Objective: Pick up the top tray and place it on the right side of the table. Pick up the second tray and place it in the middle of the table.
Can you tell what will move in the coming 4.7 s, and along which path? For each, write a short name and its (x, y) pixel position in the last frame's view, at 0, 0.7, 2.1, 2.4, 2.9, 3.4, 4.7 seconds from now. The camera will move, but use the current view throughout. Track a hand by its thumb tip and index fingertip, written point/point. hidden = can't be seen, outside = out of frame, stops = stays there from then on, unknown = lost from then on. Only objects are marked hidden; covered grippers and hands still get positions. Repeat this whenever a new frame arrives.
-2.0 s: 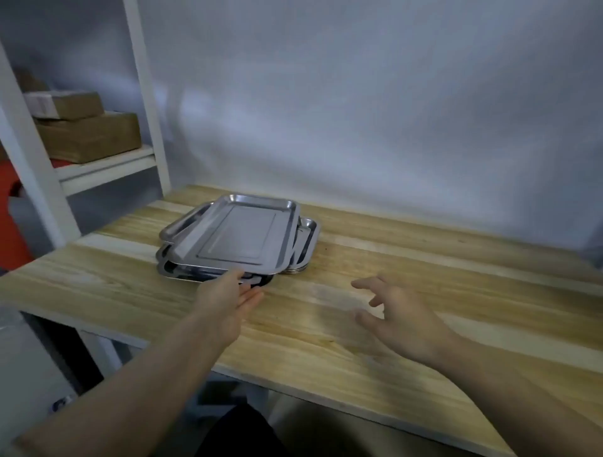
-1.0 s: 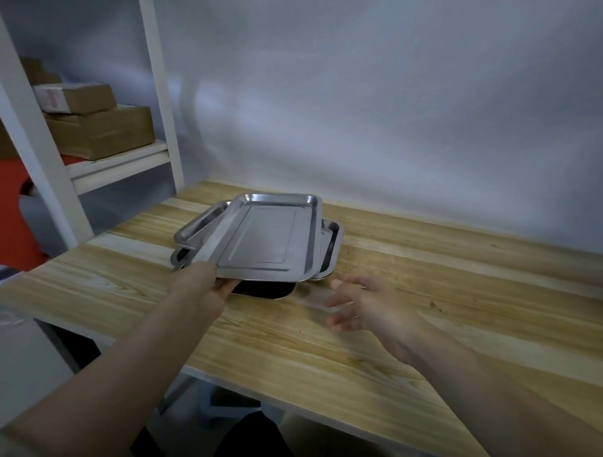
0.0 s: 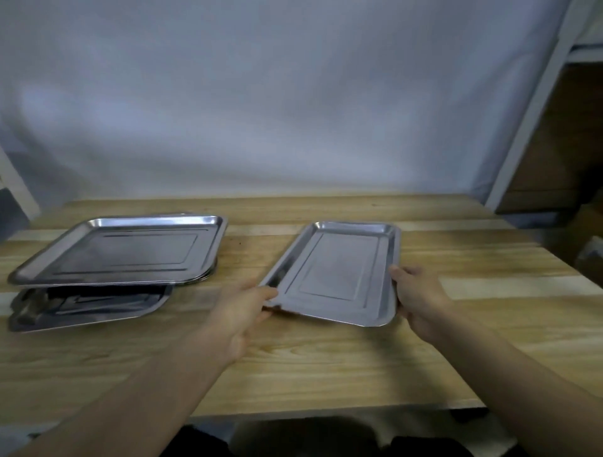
rectangular steel tray: (338, 268) (322, 267) (332, 262) stops
left hand: (278, 293)/(267, 286) (336, 321)/(332, 317) (272, 286)/(287, 281) (264, 295)/(276, 280) (159, 291)/(160, 269) (151, 297)/(154, 276) (103, 272)/(57, 268)
right hand: (393, 268)/(378, 284) (377, 287)/(368, 262) (347, 295)/(344, 291) (340, 288)/(339, 281) (263, 263)/(262, 277) (199, 256)/(216, 258) (197, 245)/(197, 246)

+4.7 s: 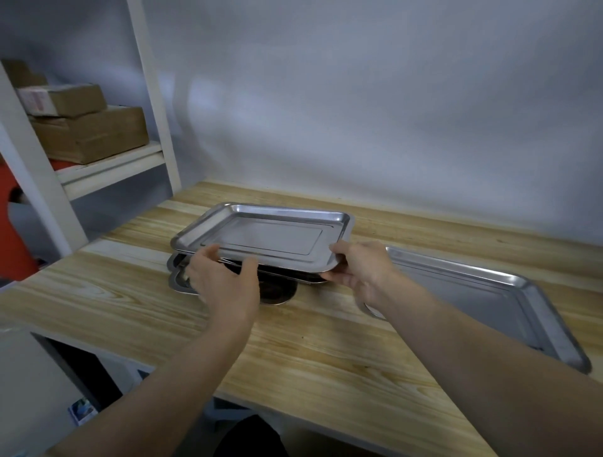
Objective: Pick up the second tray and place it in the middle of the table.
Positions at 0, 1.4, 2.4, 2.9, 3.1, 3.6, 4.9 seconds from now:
rectangular steel tray: (267, 236) (426, 252) (477, 292) (456, 273) (458, 278) (456, 291) (448, 288)
left hand: (250, 257)/(216, 244) (390, 254)/(390, 241) (441, 275)/(452, 281) (481, 307)/(481, 295) (483, 309)/(474, 298) (450, 327)/(446, 297) (430, 316)/(434, 306)
right hand: (329, 249)/(328, 250) (517, 283)/(491, 285) outside/(597, 315) (487, 337)/(488, 288) (512, 339)/(484, 308) (545, 353)/(510, 329) (512, 334)/(494, 330)

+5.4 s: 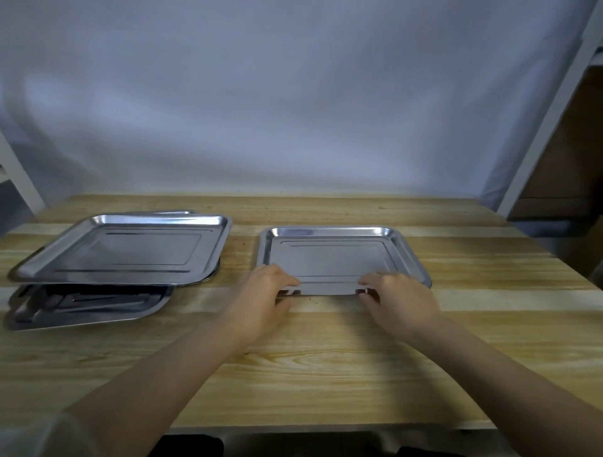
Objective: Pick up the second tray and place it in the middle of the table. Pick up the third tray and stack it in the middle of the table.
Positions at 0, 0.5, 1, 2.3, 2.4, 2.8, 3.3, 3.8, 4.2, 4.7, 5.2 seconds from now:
rectangular steel tray: (137, 250) (137, 250) (137, 250) (161, 229) (181, 226) (263, 235) (328, 245) (341, 230) (340, 228) (341, 234) (333, 253)
left hand: (294, 295)/(304, 278) (179, 272)/(175, 252) (117, 285)/(100, 281) (134, 269)/(123, 242) (136, 266)/(140, 240) (199, 252)/(211, 236) (265, 213)/(275, 228) (313, 245)/(320, 234) (331, 260)/(332, 257) (261, 256)/(255, 242) (260, 270)/(260, 265)
right hand: (361, 287)/(355, 279) (287, 275)/(287, 272) (212, 258)/(229, 256) (212, 270)/(216, 271) (237, 255)/(239, 260) (307, 249)/(299, 260) (375, 255)/(368, 266) (446, 237)/(427, 251) (412, 267)/(411, 252) (418, 264)/(417, 248) (411, 268)/(414, 251)

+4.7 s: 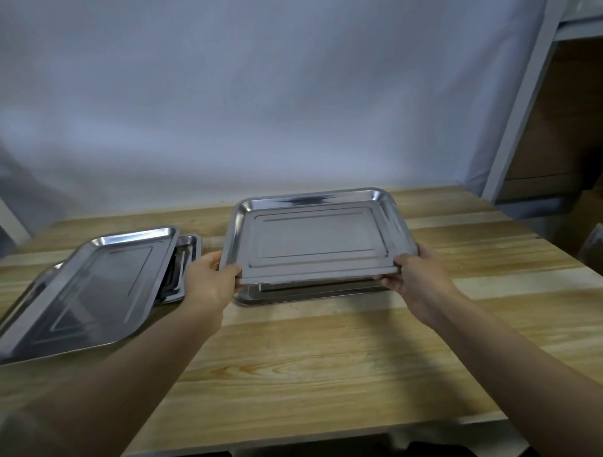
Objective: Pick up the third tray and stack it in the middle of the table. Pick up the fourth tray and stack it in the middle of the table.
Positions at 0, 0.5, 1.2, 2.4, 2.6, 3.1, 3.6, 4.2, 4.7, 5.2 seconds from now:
rectangular steel tray: (318, 236) (313, 256) (318, 262) (328, 262) stops
rectangular steel tray: (99, 290) (99, 290) (99, 290) (99, 290) (99, 290) (99, 291) (102, 289) (133, 273) (231, 252) (310, 256)
left hand: (236, 267)/(231, 253) (238, 281)/(239, 276) (244, 282)/(249, 291) (88, 327)/(65, 310) (39, 339)/outside outside/(3, 344) (6, 346)/(8, 342) (42, 308)/(55, 316) (165, 267)/(179, 276) (250, 253)/(261, 261)
right hand: (395, 259)/(395, 243) (391, 263)/(394, 246) (402, 269)/(398, 254) (201, 309)/(196, 292) (168, 317)/(170, 306) (136, 311)/(144, 312) (134, 323)/(132, 322) (182, 313)/(185, 297) (289, 293)/(289, 279) (373, 288)/(372, 279)

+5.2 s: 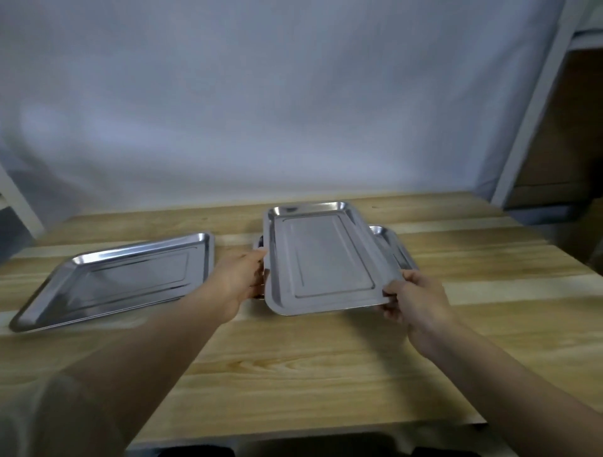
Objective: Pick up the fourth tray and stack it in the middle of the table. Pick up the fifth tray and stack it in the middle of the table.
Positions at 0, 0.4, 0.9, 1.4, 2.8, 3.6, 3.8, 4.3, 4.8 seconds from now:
rectangular steel tray: (323, 255) (336, 255) (317, 233) (328, 234) (329, 262) (335, 262) stops
left hand: (265, 250)/(275, 258) (288, 245)/(294, 250) (305, 256)/(306, 244) (261, 253)/(254, 250) (254, 276)/(260, 283) (248, 282)/(245, 272) (224, 282)/(227, 272) (148, 310)/(155, 292) (132, 311)/(145, 302)
right hand: (386, 287)/(384, 279) (406, 290)/(402, 279) (396, 246)/(387, 254) (402, 259)/(399, 252) (403, 269)/(412, 249) (331, 292)/(323, 279) (321, 287)/(316, 279) (242, 287)/(236, 283) (193, 294)/(197, 297)

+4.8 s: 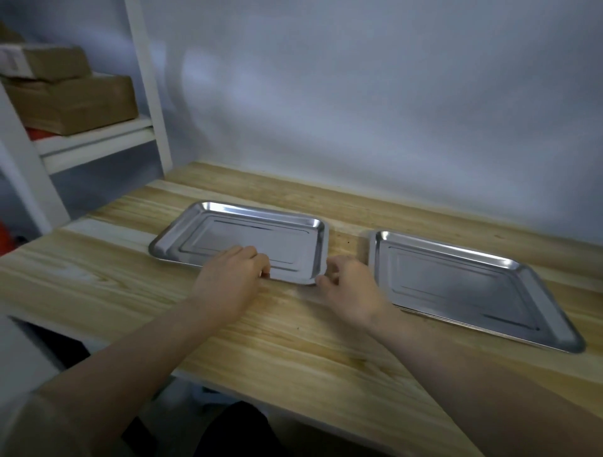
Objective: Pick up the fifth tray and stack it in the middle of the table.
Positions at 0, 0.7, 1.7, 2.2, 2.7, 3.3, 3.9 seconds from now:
rectangular steel tray: (245, 242) (246, 246) (251, 239) (272, 235) (351, 241) (452, 272) (472, 291)
left hand: (260, 271)/(270, 266) (253, 277)/(264, 270) (242, 264)/(246, 262) (284, 268)/(265, 249) (318, 268)/(326, 250) (414, 264)/(419, 259) (415, 283)/(425, 278)
right hand: (319, 273)/(320, 278) (317, 273)/(320, 278) (306, 258)/(309, 255) (325, 273)/(329, 266) (433, 275)/(429, 272) (541, 308)/(533, 314) (561, 315)/(558, 312)

